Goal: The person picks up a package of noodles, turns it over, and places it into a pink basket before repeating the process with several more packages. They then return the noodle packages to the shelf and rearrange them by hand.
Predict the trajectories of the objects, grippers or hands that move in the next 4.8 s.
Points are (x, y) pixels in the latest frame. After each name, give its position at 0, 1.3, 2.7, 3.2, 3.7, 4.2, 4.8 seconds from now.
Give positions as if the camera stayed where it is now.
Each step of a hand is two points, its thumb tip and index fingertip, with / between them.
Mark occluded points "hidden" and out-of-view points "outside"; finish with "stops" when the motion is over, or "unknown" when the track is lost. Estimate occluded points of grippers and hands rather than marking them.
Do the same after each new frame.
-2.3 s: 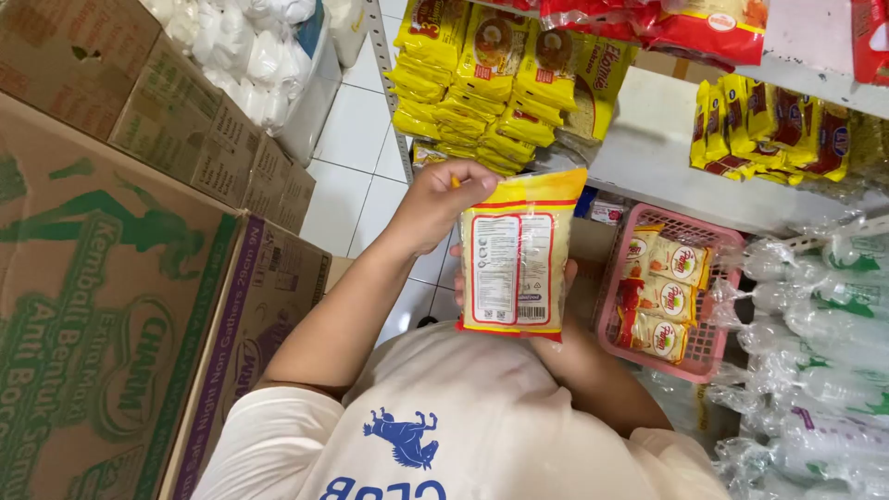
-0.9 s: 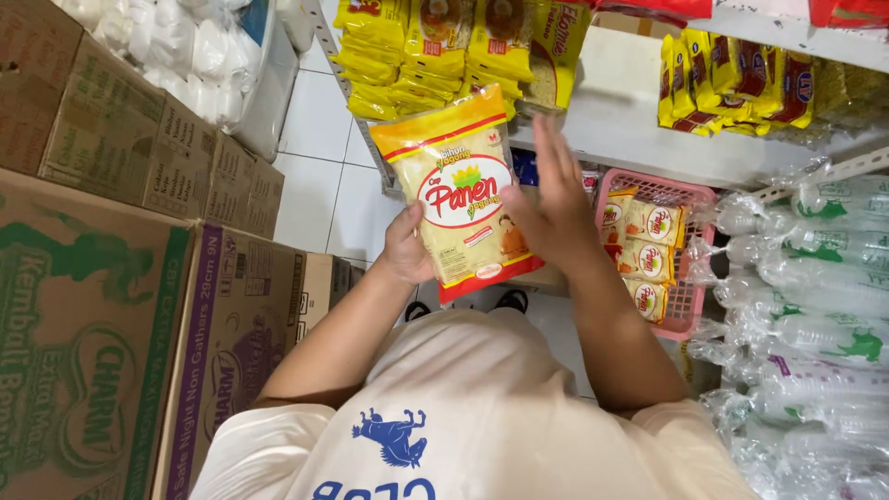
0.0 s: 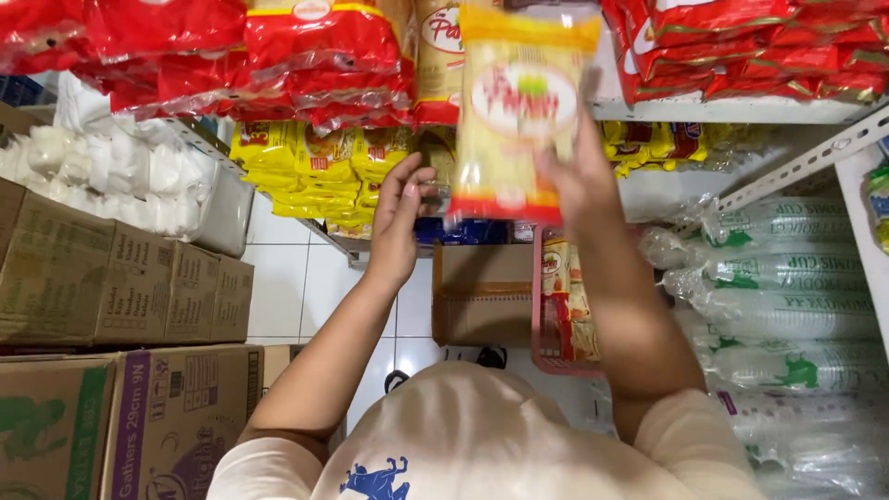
yellow and red Panen noodle package: (517, 114) hidden hidden (418, 70) stops
yellow and red Panen noodle package: (593, 327) (593, 327) (564, 281) (547, 283) (482, 288) (384, 325) (276, 366)
left hand: (412, 186)/(418, 159) (527, 219)/(536, 216) (611, 245)/(629, 205) (553, 230)/(559, 218) (439, 253)/(442, 241) (297, 301)/(297, 295) (137, 364)/(162, 358)
right hand: (538, 155)/(555, 91) (661, 254)/(645, 249) (603, 291)/(606, 277) (574, 305)/(581, 277) (492, 319)/(499, 284) (408, 293)/(406, 283) (232, 338)/(224, 339)

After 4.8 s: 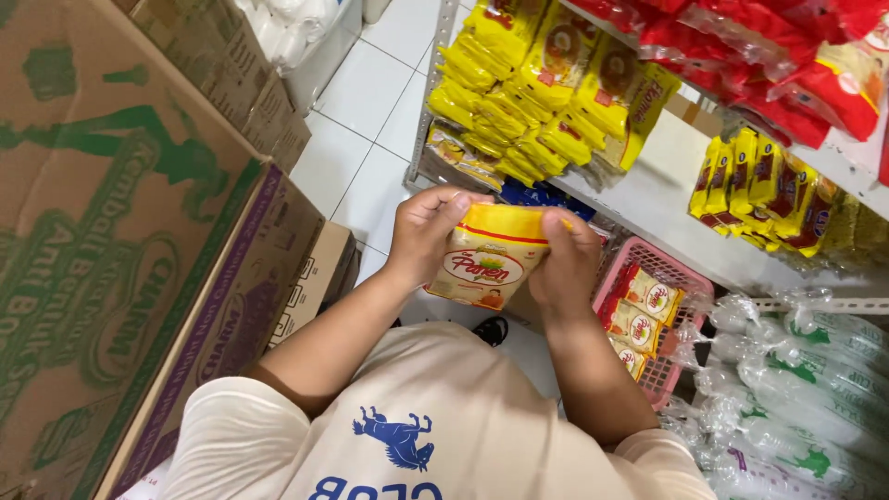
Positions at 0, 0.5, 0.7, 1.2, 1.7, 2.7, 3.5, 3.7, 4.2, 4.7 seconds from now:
yellow and red Panen noodle package: (489, 256) (472, 247) (453, 243) (471, 249) (489, 231) (487, 220) (582, 221) (598, 223) (592, 199) (604, 200)
left hand: (466, 199)/(478, 204) (448, 193)/(449, 192) (440, 176)/(440, 175) (422, 202)/(507, 223) (434, 225)/(494, 229) (471, 211)/(482, 184) (597, 273)/(616, 182) (609, 246)/(631, 168) (598, 207)/(587, 169) (595, 205)/(592, 171)
right hand: (549, 215)/(531, 213) (524, 209)/(507, 209) (515, 215)/(502, 213) (549, 186)/(527, 191) (423, 260)/(440, 202) (482, 263)/(494, 205) (621, 267)/(578, 186) (645, 268)/(605, 182) (584, 237)/(619, 188) (656, 225)/(688, 181)

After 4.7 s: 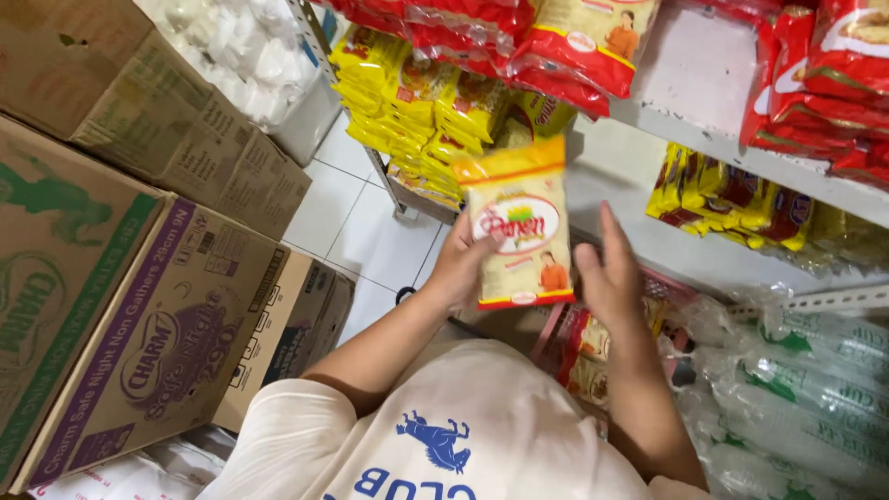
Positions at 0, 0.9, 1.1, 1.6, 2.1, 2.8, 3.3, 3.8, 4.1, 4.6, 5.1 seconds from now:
yellow and red Panen noodle package: (517, 226) (542, 242) (542, 234) (536, 248) (691, 247) (697, 59) (474, 88) stops
yellow and red Panen noodle package: (619, 352) (619, 352) (619, 352) (619, 352) (619, 352) (619, 352) (619, 352) (619, 352) (619, 352) (619, 352) (647, 297)
left hand: (503, 233)/(502, 199) (520, 238)/(508, 205) (522, 235)/(528, 201) (504, 215)/(572, 234) (577, 279)/(579, 214) (541, 278)/(545, 237) (500, 323)/(520, 310) (492, 314)/(503, 312) (501, 318)/(503, 315) (566, 311)/(567, 299) (568, 310)/(561, 294)
right hand: (571, 248)/(600, 201) (553, 279)/(568, 242) (538, 286)/(565, 244) (562, 273)/(596, 218) (664, 317)/(697, 265) (738, 85)/(723, 81) (718, 173)/(715, 136) (634, 337)/(630, 328) (581, 365)/(573, 357) (572, 334)/(569, 331) (575, 323)/(570, 324)

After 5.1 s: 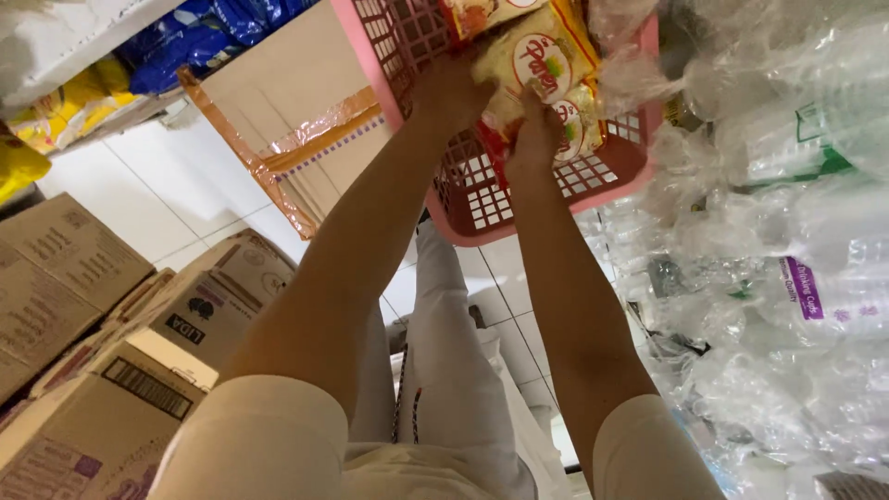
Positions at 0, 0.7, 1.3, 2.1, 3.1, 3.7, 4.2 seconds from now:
yellow and red Panen noodle package: (531, 69) (404, 327) outside hidden outside outside hidden
left hand: (496, 84)/(470, 55) (399, 281)/(404, 247) outside unknown
right hand: (530, 88)/(526, 95) (431, 320)/(435, 265) outside unknown

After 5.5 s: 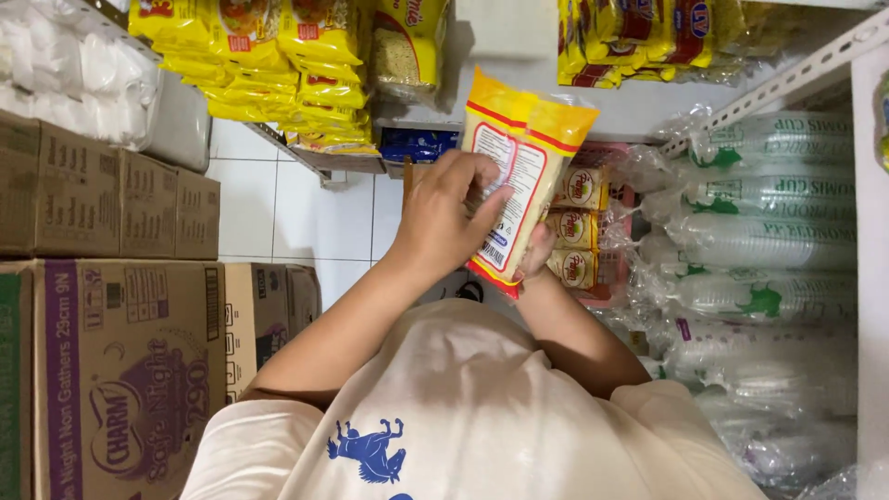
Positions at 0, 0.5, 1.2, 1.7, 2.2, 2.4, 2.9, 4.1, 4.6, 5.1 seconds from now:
yellow and red Panen noodle package: (520, 183) (528, 173) (563, 140) (571, 143) (582, 145) (582, 142) (593, 139) (587, 136) (564, 149) (528, 169)
left hand: (505, 194)/(491, 174) (501, 235)/(501, 213) (485, 228)/(480, 219) (486, 223)/(484, 217) (495, 229)/(490, 222) (490, 227)/(486, 222) (502, 221)/(496, 212) (518, 239)/(518, 180) (541, 284)/(557, 225) (583, 271)/(569, 169)
right hand: (546, 226)/(499, 164) (562, 216)/(490, 150) (588, 193)/(526, 124) (584, 195)/(553, 120) (599, 197)/(562, 122) (590, 194)/(550, 125) (588, 194)/(560, 114) (622, 176)/(555, 103) (598, 202)/(530, 128) (543, 219)/(471, 159)

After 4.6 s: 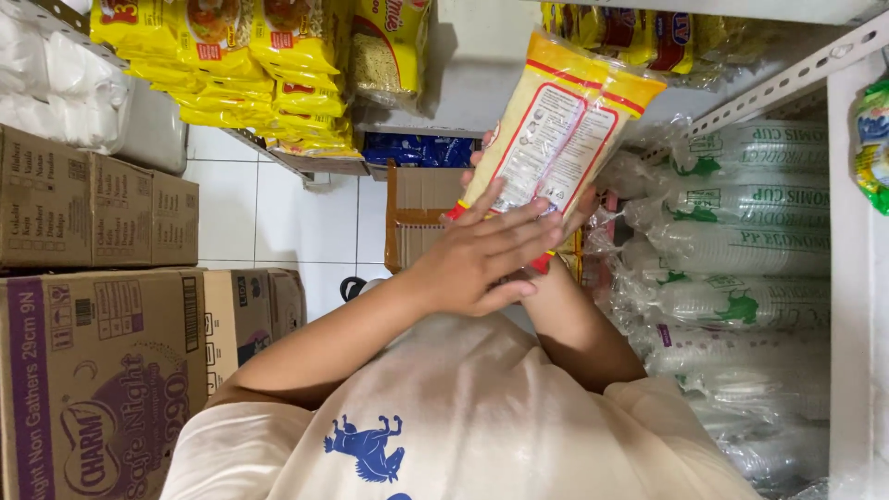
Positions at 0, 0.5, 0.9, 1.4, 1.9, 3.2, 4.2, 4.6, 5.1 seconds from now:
yellow and red Panen noodle package: (556, 146) (521, 167) (527, 170) (434, 149) (468, 170) outside hidden hidden hidden
left hand: (536, 282)/(551, 222) (577, 268)/(561, 166) (564, 325)/(595, 262) (440, 210)/(464, 168) (443, 177)/(463, 156) outside (579, 180)/(582, 173) (566, 229)/(560, 227) (552, 233)/(550, 230)
right hand: (590, 199)/(521, 125) (536, 217)/(462, 157) (545, 223)/(485, 149) (430, 199)/(465, 128) (506, 184)/(555, 117) outside (580, 222)/(574, 222) (587, 241)/(577, 241) (577, 244)/(567, 244)

